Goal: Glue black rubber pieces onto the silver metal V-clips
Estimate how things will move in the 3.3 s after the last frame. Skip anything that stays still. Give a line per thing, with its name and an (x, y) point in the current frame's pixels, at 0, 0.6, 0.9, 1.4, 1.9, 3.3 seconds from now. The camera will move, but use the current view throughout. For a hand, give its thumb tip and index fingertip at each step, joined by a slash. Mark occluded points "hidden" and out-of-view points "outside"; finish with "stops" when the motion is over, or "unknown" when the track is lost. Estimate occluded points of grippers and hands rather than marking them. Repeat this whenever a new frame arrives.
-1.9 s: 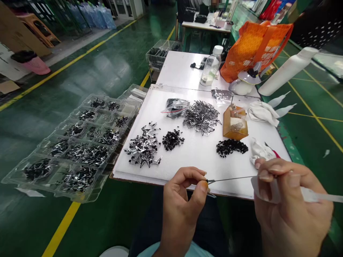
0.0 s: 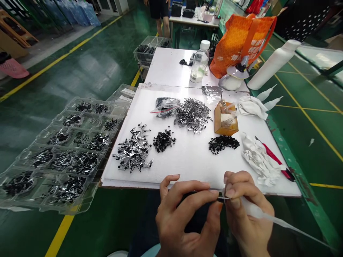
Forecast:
silver metal V-clip: (221, 198) (212, 193) (212, 199) (211, 198) (204, 184) (217, 190)
translucent glue squeeze bottle with long nozzle: (252, 209) (239, 160) (229, 157) (229, 158) (246, 196) (246, 203)
small black rubber piece: hidden hidden hidden hidden (241, 178) (219, 191)
left hand: (206, 197)/(218, 197) (208, 192)/(214, 178) (215, 195)/(217, 182) (212, 195)/(214, 179) (202, 186)/(199, 168) (203, 196)/(217, 185)
right hand: (224, 195)/(225, 200) (221, 155)/(220, 157) (217, 153)/(216, 155) (218, 152)/(219, 154) (239, 175)/(233, 175) (217, 193)/(222, 194)

